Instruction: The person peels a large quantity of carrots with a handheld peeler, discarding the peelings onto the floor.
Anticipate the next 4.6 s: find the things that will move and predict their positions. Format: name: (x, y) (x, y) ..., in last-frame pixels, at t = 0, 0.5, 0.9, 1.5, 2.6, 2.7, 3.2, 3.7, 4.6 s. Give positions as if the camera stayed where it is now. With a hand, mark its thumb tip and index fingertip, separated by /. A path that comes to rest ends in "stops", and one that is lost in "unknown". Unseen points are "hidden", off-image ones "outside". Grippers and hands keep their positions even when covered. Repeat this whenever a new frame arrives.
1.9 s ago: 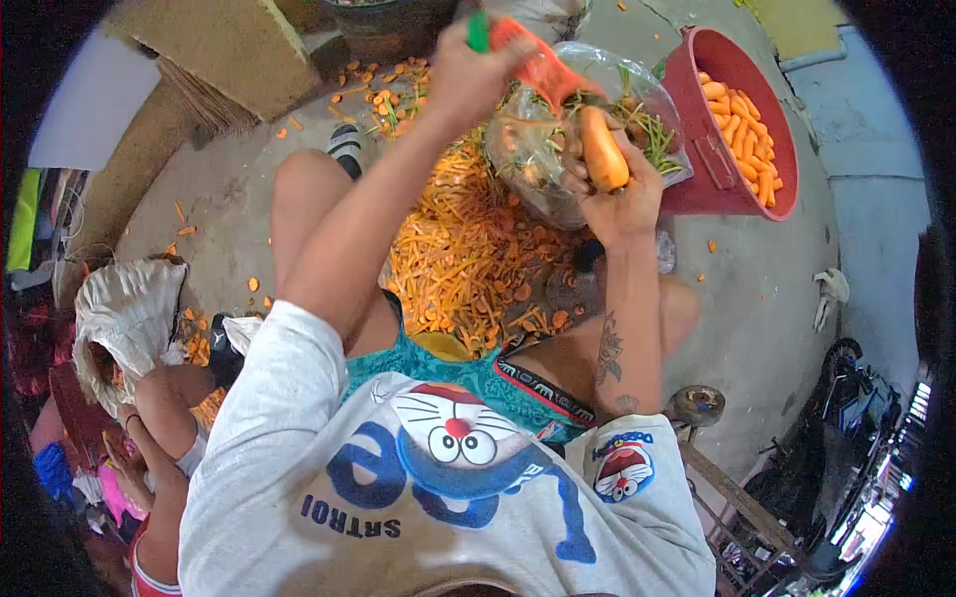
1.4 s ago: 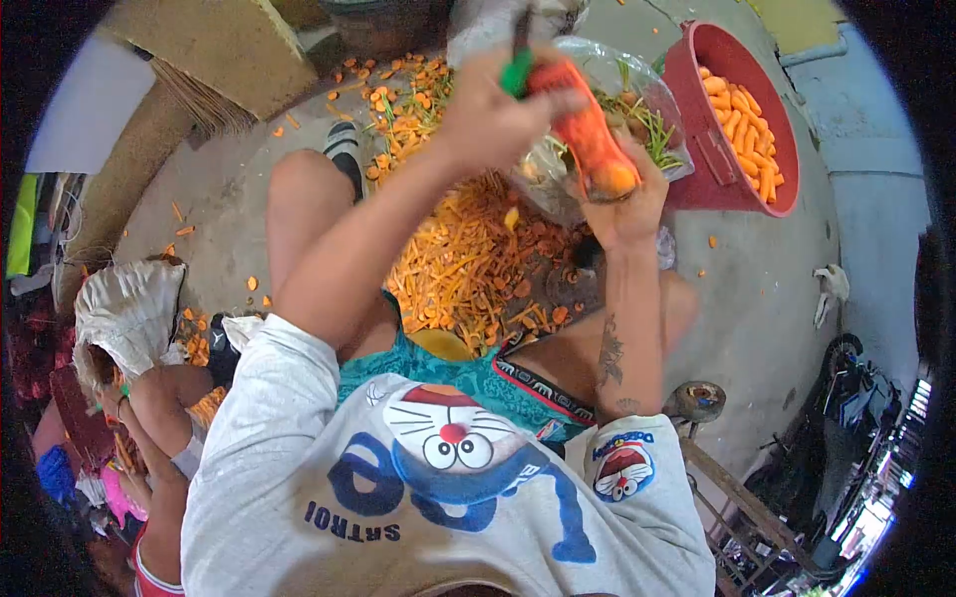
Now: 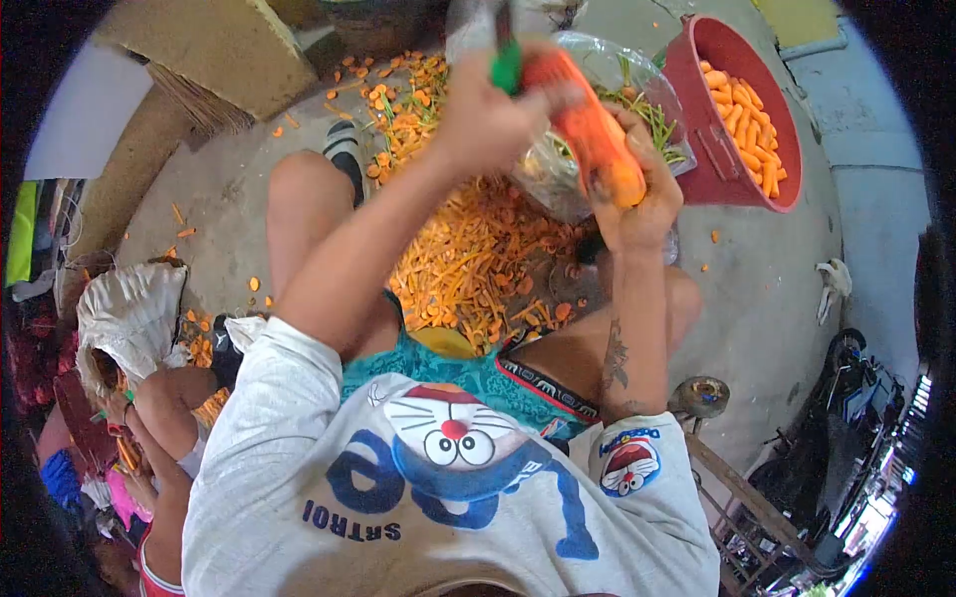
orange plastic peeler: (583, 119) (518, 46) (520, 47) (521, 43) (522, 174) (514, 173) (490, 172) (487, 146) (471, 135)
green-handled knife: (505, 48) (434, 14) (439, 14) (438, 16) (555, 108) (551, 109) (534, 106) (520, 72) (507, 62)
short thick carrot: (618, 169) (607, 152) (608, 151) (611, 159) (643, 142) (634, 138) (623, 152) hidden hidden
left hand: (575, 92)/(568, 78) (497, 24)/(488, 27) (520, 37)/(511, 33) (522, 26)/(509, 17) (529, 125)/(524, 109) (529, 125)/(522, 107) (513, 129)/(499, 123) (493, 96)/(481, 88) (484, 90)/(468, 75)
right hand: (641, 139)/(605, 106) (639, 141)/(600, 117) (638, 143)/(598, 121) (636, 142)/(601, 116) (683, 130)/(649, 110) (672, 132)/(632, 115) (641, 137)/(617, 134) (607, 94)/(589, 96) (537, 137)/(547, 133)

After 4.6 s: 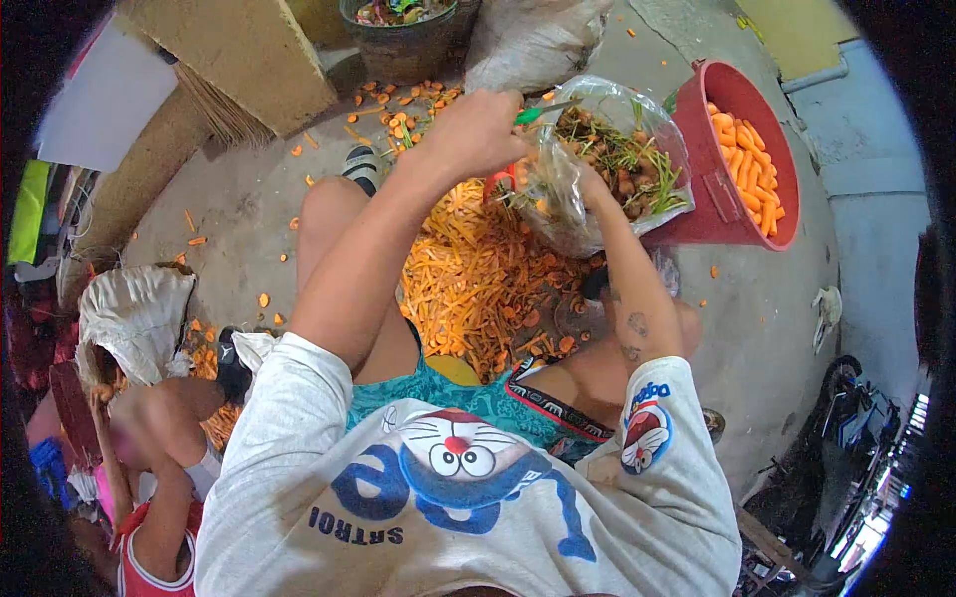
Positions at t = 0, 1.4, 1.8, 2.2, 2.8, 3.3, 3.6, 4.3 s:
orange plastic peeler: (503, 179) (558, 113) (609, 173) (584, 124) (554, 91) (610, 169) (578, 121) (576, 122)
green-handled knife: (541, 112) (505, 49) (580, 101) (530, 66) (483, 54) (562, 109) (516, 71) (513, 73)
tapered carrot: hidden (632, 179) (622, 203) (629, 195) (624, 201) (629, 206) (629, 195) (633, 194)
left hand: (518, 138)/(503, 121) (558, 91)/(546, 89) (612, 147)/(601, 139) (582, 112)/(570, 104) (540, 74)/(528, 70) (604, 132)/(594, 125) (577, 98)/(561, 91) (573, 102)/(562, 94)
right hand: (552, 177)/(561, 173) (645, 174)/(634, 159) (639, 179)/(612, 164) (641, 181)/(615, 163) (648, 186)/(614, 165) (648, 182)/(621, 160) stops

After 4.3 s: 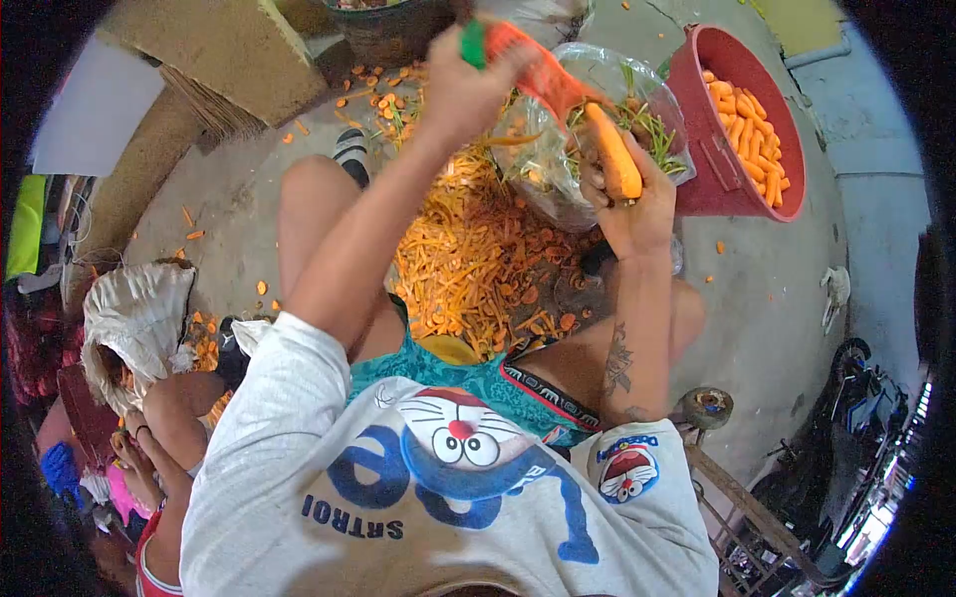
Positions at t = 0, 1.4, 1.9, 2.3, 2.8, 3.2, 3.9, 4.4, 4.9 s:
orange plastic peeler: (545, 78) hidden (263, 36) (272, 23) outside (560, 37) (591, 95) (571, 76) (615, 149)
green-handled knife: (472, 33) (242, 67) (253, 47) (260, 37) outside outside (526, 29) (502, 22) (565, 83)
tapered carrot: (615, 152) (412, 50) (421, 59) (419, 64) (460, 49) (607, 117) (631, 176) (635, 173) (635, 190)
left hand: (540, 56)/(527, 50) (244, 19)/(239, 32) (246, 15)/(243, 22) outside outside (537, 6)/(523, 1) (581, 71)/(572, 58) (573, 57)/(555, 47) (615, 119)/(609, 101)
right hand: (635, 138)/(597, 114) (429, 71)/(427, 73) (425, 67)/(428, 60) (421, 66)/(428, 67) (479, 44)/(461, 42) (640, 98)/(596, 80) (658, 150)/(628, 127) (657, 162)/(619, 138) (656, 162)/(628, 142)

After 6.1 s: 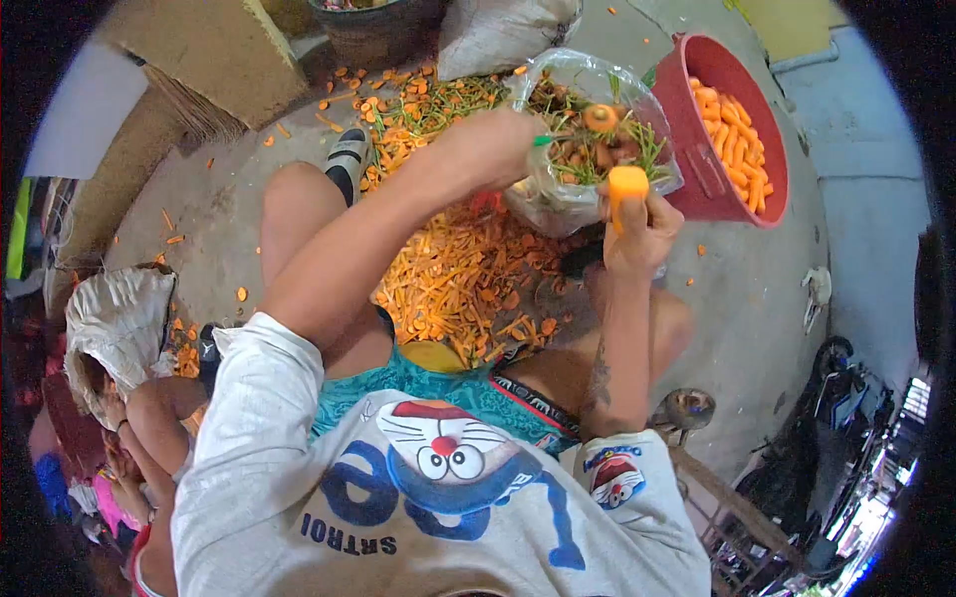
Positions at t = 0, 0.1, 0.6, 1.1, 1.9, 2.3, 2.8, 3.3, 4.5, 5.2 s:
orange plastic peeler: (485, 199) (496, 195) (469, 159) (460, 163) (459, 155) (519, 81) (555, 84) (520, 45) (579, 119) (534, 63)
green-handled knife: (547, 139) (543, 125) (515, 88) (506, 89) (508, 97) (480, 16) (496, 26) (445, 21) (505, 55) (457, 29)
tapered carrot: (626, 194) (661, 189) hidden hidden hidden hidden hidden hidden hidden hidden
long slender carrot: hidden hidden hidden hidden (583, 147) (628, 138) (598, 176) (601, 168) (622, 172) (613, 163)
left hand: (518, 160)/(514, 146) (516, 144)/(503, 134) (482, 111)/(471, 100) (477, 110)/(468, 97) (497, 115)/(484, 99) (526, 61)/(511, 57) (562, 69)/(550, 61) (517, 22)/(510, 28) (574, 93)/(559, 75) (533, 46)/(520, 36)
right hand: (621, 192)/(610, 178) (682, 181)/(657, 159) (607, 154)/(596, 139) (590, 153)/(590, 138) (577, 128)/(577, 124) (638, 140)/(624, 127) (617, 154)/(579, 137) (629, 164)/(587, 146) (643, 162)/(612, 152) (636, 165)/(601, 146)

